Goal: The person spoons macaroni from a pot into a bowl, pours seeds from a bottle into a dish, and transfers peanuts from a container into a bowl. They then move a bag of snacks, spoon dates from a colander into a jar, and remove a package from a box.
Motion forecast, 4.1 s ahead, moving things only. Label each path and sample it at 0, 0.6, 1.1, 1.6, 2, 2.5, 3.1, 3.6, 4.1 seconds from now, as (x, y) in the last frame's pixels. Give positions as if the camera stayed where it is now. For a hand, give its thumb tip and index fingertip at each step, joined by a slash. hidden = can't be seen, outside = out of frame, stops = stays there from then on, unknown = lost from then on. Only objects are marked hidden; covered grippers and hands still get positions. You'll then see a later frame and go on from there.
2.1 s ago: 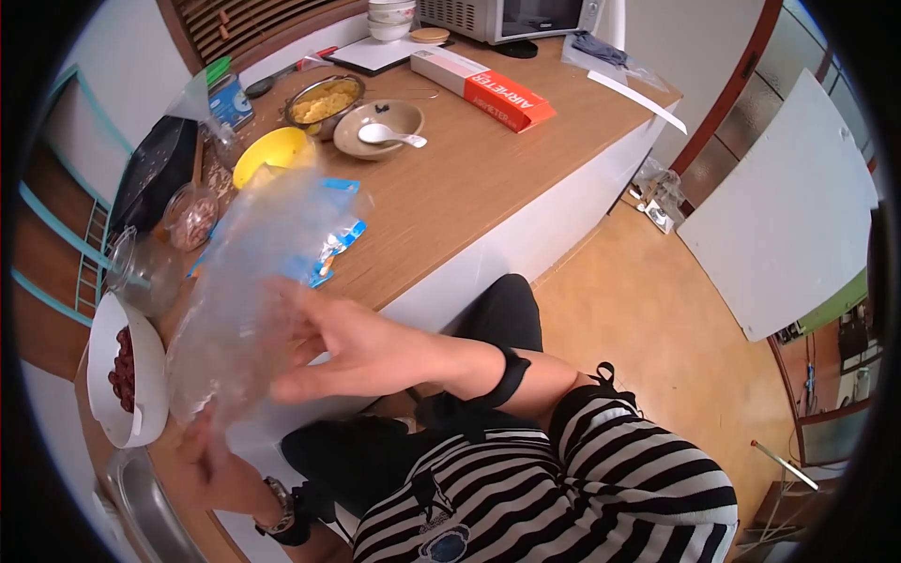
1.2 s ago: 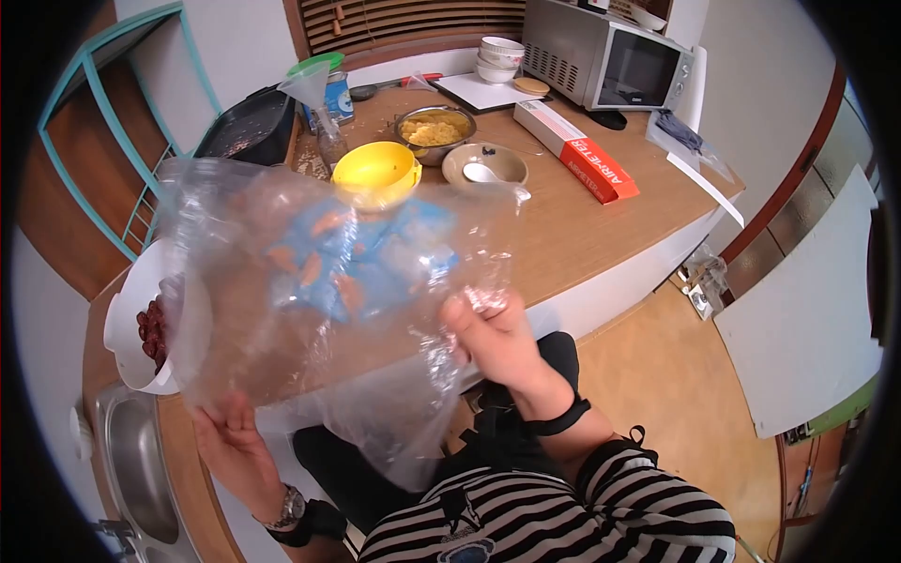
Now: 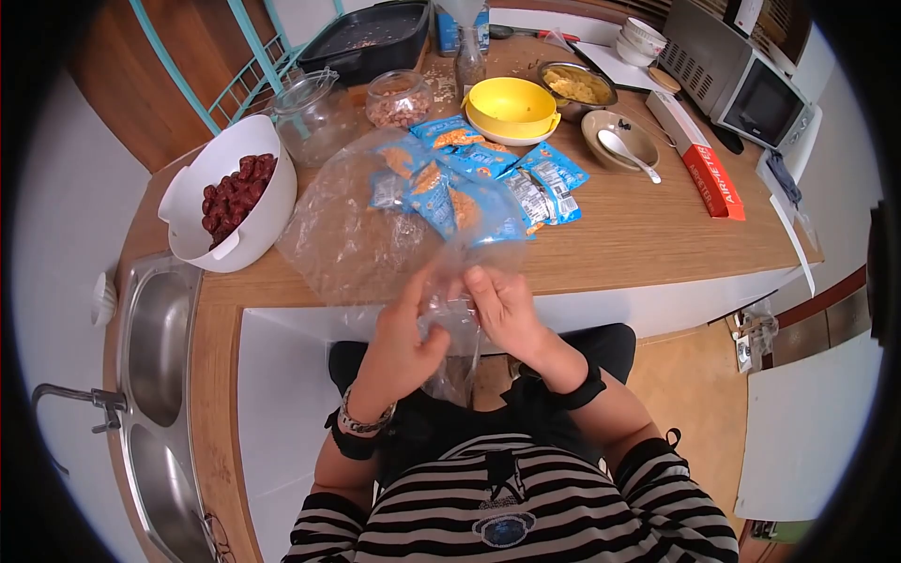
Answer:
clear plastic bag: (401, 232) (383, 232) (380, 233) (373, 230) (358, 240) (352, 259) stops
bunch of blue snack packets: (546, 186) (546, 186) (543, 190) (566, 187) (605, 256) (484, 302) (296, 265) stops
left hand: (445, 324)/(434, 265) (406, 261)/(404, 250) (420, 262)/(421, 242) (423, 256)/(426, 235) (430, 248)/(429, 226) (478, 267)/(467, 240) (363, 236)/(385, 223) (349, 236)/(383, 225) (350, 234)/(385, 228)
right hand: (464, 271)/(456, 297) (477, 241)/(482, 201) (520, 202)/(547, 162) (554, 185)/(570, 159) (636, 242)/(603, 187) (486, 286)/(490, 236) (460, 236)/(423, 218) (490, 239)/(423, 182) (487, 237)/(448, 184)

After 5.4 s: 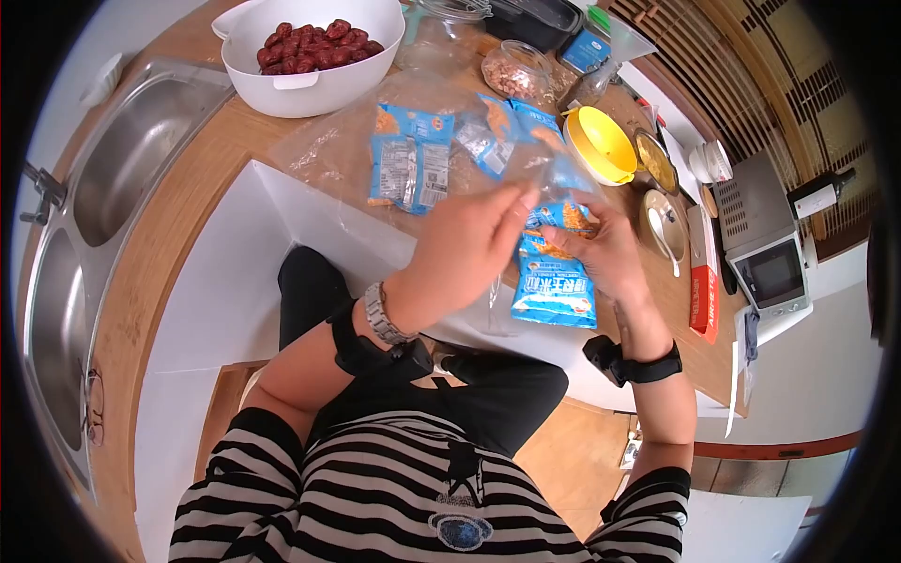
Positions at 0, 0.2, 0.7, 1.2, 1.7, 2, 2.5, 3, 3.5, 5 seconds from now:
clear plastic bag: (429, 176) (421, 175) (412, 167) (427, 161) (443, 163) (440, 160) (445, 160) (448, 158) (450, 166) (431, 171)
bunch of blue snack packets: (556, 267) (525, 249) (473, 158) (352, 141) stops
bunch of blue snack packets: (535, 127) (535, 127) (535, 127) (535, 127) (535, 127) (535, 127) (528, 112) (594, 116) (697, 194) (396, 138)
left hand: (530, 204)/(533, 189) (541, 234)/(539, 214) (517, 252)/(535, 213) (474, 162)/(485, 169) (428, 160)/(428, 189) (427, 160)/(429, 189) (429, 160)/(431, 190) (432, 158)/(435, 187) (461, 150)/(469, 176) (546, 233)/(563, 195)
right hand: (544, 234)/(556, 200) (522, 214)/(534, 180) (498, 140)/(510, 137) (507, 190)/(499, 180) (548, 161)/(550, 123) (532, 140)/(531, 107) (530, 130)/(530, 128) (599, 141)/(603, 151) (700, 226)/(693, 212) (466, 145)/(460, 147)

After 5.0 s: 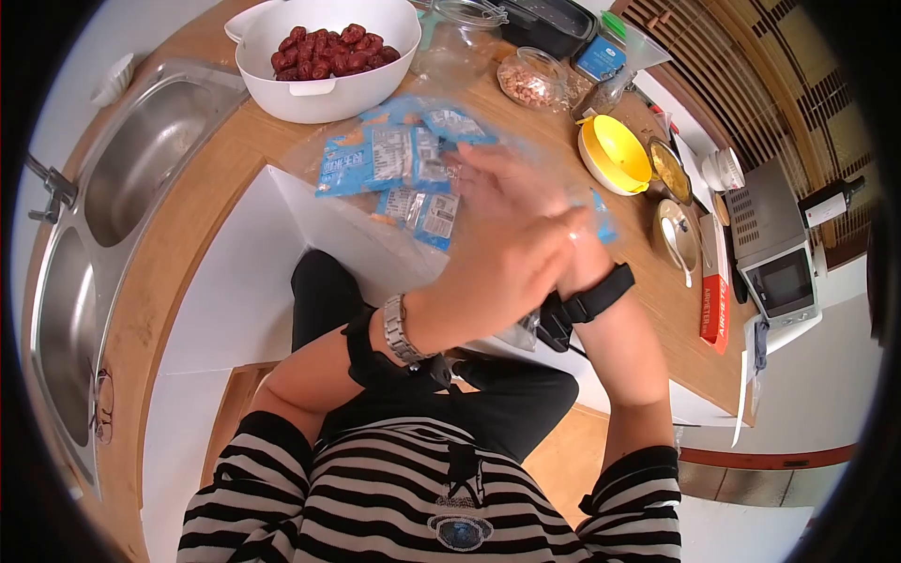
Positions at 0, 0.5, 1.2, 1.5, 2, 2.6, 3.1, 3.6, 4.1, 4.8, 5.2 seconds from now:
clear plastic bag: (450, 183) (449, 174) (437, 178) (436, 177) (431, 185) (443, 195) (431, 202) (418, 192) (423, 189) (465, 226) (448, 219)
bunch of blue snack packets: (415, 148) (397, 146) (397, 146) (397, 146) (397, 146) (397, 146) (397, 146) (397, 146) hidden hidden hidden
bunch of blue snack packets: (503, 155) (503, 155) (503, 155) (490, 162) (512, 171) (666, 221) (568, 299) (434, 131) (404, 122) hidden hidden
left hand: (564, 247)/(582, 210) (440, 155)/(451, 177) (438, 155)/(448, 180) (443, 156)/(453, 181) (432, 144)/(439, 156) (484, 154)/(504, 169) (564, 241)/(573, 212) (581, 285)/(597, 244) (594, 276)/(608, 235) (440, 175)/(439, 101) (388, 287)/(453, 204)
right hand: (485, 155)/(478, 157) (620, 199)/(611, 183) (508, 164)/(500, 132) (492, 179)/(498, 125) (536, 192)/(524, 159) (685, 211)/(677, 197) (553, 279)/(553, 252) (452, 124)/(440, 140) (404, 137)/(408, 147) (636, 274)/(622, 254) (570, 254)/(555, 199)

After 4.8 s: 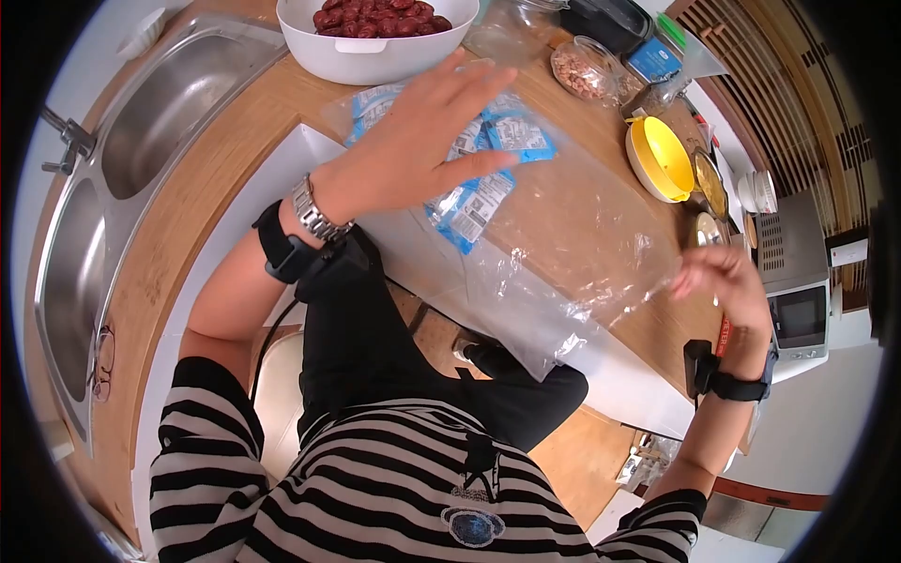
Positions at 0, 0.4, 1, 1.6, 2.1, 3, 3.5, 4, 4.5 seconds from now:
clear plastic bag: (514, 211) (494, 201) (642, 174) (729, 136) (660, 279) (591, 313) (590, 316) (581, 296) (596, 241)
left hand: (498, 154)/(505, 76) (422, 266)/(503, 186) (519, 170)/(544, 137) (712, 5)/(709, 21) (571, 270)/(576, 250) (444, 377)/(435, 384) (423, 361)/(440, 349) (519, 262)/(594, 197) (530, 229)/(549, 219)
right hand: (677, 286)/(665, 263) (613, 255)/(606, 196) (785, 160)/(771, 132) (848, 168)/(837, 142) (723, 398)/(723, 380) (648, 433)/(665, 422) (674, 438)/(689, 420) (629, 323)/(674, 268) (641, 299)/(639, 288)

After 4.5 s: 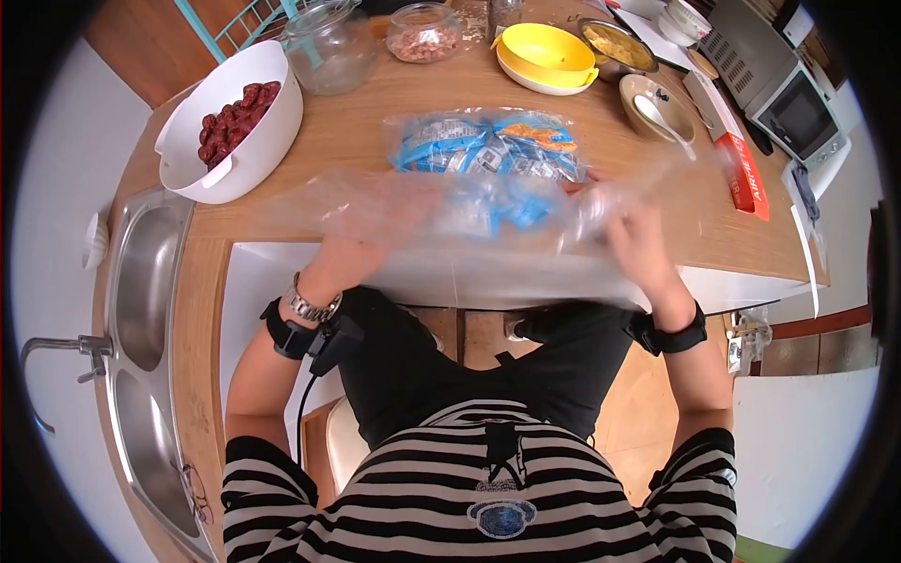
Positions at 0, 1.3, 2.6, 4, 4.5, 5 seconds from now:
clear plastic bag: (486, 190) (486, 171) (507, 160) (480, 144) (488, 147) (686, 155)
left hand: (417, 222)/(434, 199) (492, 151)/(493, 115) (437, 188)/(442, 127) (479, 160)/(474, 182) (500, 166)/(510, 220) (488, 69)/(493, 83)
right hand: (580, 212)/(573, 202) (600, 139)/(592, 110) (579, 185)/(563, 131) (520, 114)/(504, 123) (544, 143)/(529, 144) (749, 179)/(722, 170)

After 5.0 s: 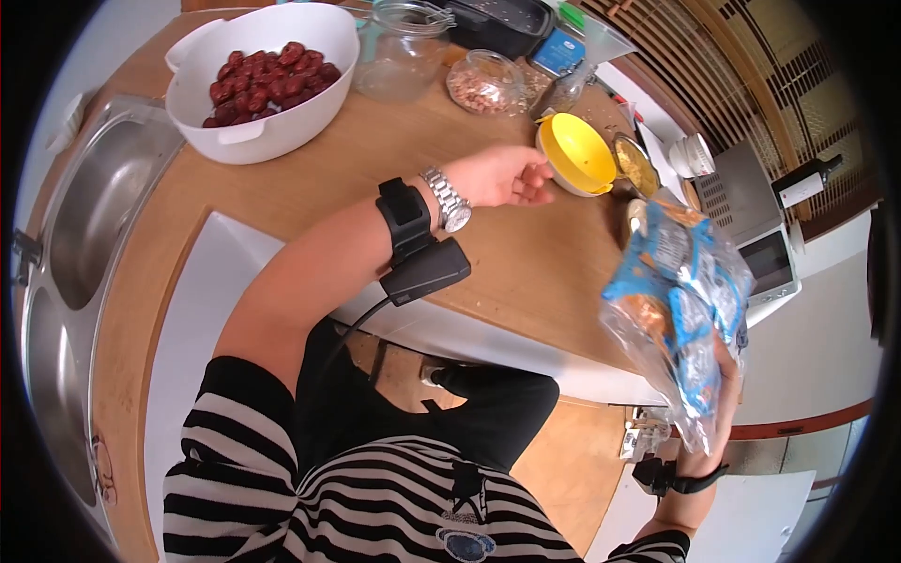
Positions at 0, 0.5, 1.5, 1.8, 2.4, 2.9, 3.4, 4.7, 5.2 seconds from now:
clear plastic bag: (679, 303) (733, 174) (606, 97) (604, 99) (600, 116) stops
left hand: (544, 157)/(542, 172) (544, 175)/(535, 188) (541, 168)/(529, 190) (542, 167)/(531, 191) (538, 168)/(530, 184) (536, 168)/(528, 182) (530, 159)/(522, 171) stops
right hand: (715, 332)/(695, 316) (764, 207)/(751, 195) (625, 96)/(614, 101) (635, 98)/(622, 109) (758, 200)/(726, 179) (582, 531)/(574, 508) (623, 553)/(574, 534) (683, 308)/(713, 316) (699, 319)/(693, 328)

